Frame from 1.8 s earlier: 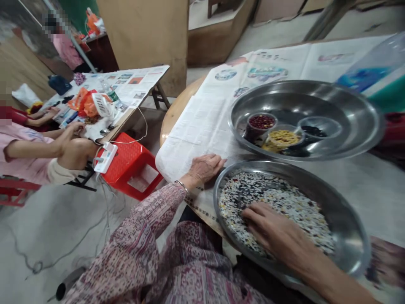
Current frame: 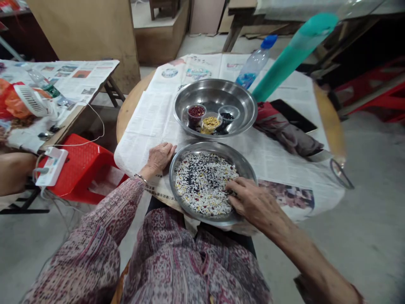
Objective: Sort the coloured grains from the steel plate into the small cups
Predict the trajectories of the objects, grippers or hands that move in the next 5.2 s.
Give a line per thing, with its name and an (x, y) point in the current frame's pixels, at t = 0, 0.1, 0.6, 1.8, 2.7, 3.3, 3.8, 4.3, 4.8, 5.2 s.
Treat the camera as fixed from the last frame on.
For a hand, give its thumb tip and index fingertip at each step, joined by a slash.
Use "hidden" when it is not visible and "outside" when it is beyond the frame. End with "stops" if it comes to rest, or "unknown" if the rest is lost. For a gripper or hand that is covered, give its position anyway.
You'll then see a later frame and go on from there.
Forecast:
right hand: (232, 193)/(226, 193) (231, 193)/(222, 190) (210, 177)/(201, 166) (217, 189)/(207, 187) (206, 190)/(203, 195) (201, 177)/(195, 169) (188, 190)/(184, 192) (212, 173)/(210, 166) (210, 200)/(206, 204) (210, 187)/(202, 187)

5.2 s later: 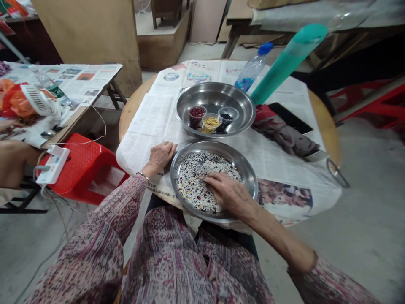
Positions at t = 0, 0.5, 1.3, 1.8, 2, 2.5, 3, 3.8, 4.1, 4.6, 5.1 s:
left hand: (175, 146)/(172, 152) (176, 147)/(172, 152) (176, 147)/(172, 153) (175, 147)/(171, 152) (174, 147)/(170, 153) (175, 146)/(171, 152) (175, 148)/(171, 153) (161, 140)/(161, 148) (134, 148)/(129, 142) (187, 149)/(182, 123) (210, 178)/(217, 174)
right hand: (210, 186)/(202, 185) (218, 180)/(211, 179) (205, 175)/(202, 165) (206, 200)/(202, 205) (209, 188)/(200, 188) (215, 179)/(212, 172) (201, 183)/(197, 187) (228, 192)/(221, 189) (231, 190)/(227, 187) (232, 190)/(229, 187) (234, 184)/(231, 179)

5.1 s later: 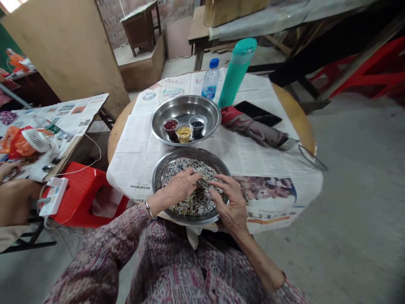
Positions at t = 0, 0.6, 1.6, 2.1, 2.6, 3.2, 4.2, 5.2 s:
left hand: (194, 185)/(200, 180) (204, 210)/(212, 211) (207, 193)/(213, 191) (193, 172)/(196, 172) (198, 204)/(206, 199) (172, 180)/(178, 181) (159, 175)/(166, 173) (159, 174)/(165, 172)
right hand: (212, 189)/(209, 183) (227, 189)/(218, 181) (228, 190)/(219, 183) (226, 190)/(219, 184) (226, 190)/(219, 184) (223, 192)/(213, 185) (198, 211)/(196, 219) (174, 175)/(174, 166)

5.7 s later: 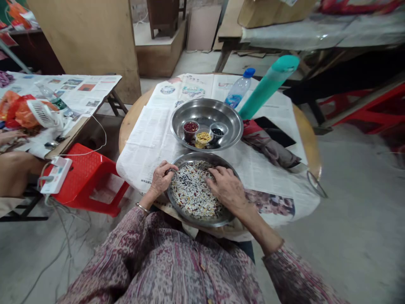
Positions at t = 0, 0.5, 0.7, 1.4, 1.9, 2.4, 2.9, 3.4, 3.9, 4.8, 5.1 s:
right hand: (207, 178)/(205, 172) (194, 191)/(189, 186) (187, 185)/(183, 174) (205, 200)/(200, 202) (197, 191)/(191, 193) (205, 185)/(201, 180) (190, 190)/(182, 191) (213, 196)/(210, 188) (193, 191)/(184, 190) (216, 199)/(208, 194) (198, 207)/(189, 206)

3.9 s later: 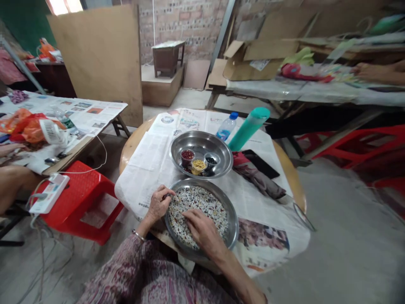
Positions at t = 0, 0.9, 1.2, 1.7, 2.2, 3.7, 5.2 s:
left hand: (169, 196)/(175, 196) (168, 198)/(175, 197) (168, 198)/(176, 197) (183, 218)/(188, 204) (204, 205)/(209, 201) (198, 224)/(202, 218) (188, 217)/(193, 217)
right hand: (191, 218)/(182, 216) (214, 228)/(206, 222) (196, 236)/(187, 235) (209, 217)/(207, 207) (220, 215)/(211, 202) (211, 198)/(205, 197) (200, 208)/(196, 210)

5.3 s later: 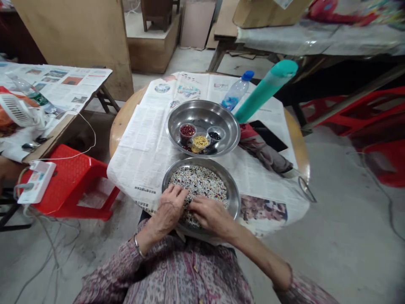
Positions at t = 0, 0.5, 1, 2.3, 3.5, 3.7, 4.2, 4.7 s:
left hand: (183, 197)/(189, 196) (180, 195)/(188, 192) (182, 195)/(188, 192) (174, 195)/(187, 185) (188, 201)/(195, 196) (196, 188)/(203, 183) (198, 190)/(203, 182) (198, 221)/(207, 224)
right hand: (193, 207)/(189, 210) (200, 187)/(198, 183) (205, 203)/(199, 203) (188, 190)/(182, 186) (201, 199)/(194, 194) (209, 187)/(201, 181) (209, 190)/(203, 184) (220, 206)/(208, 202)

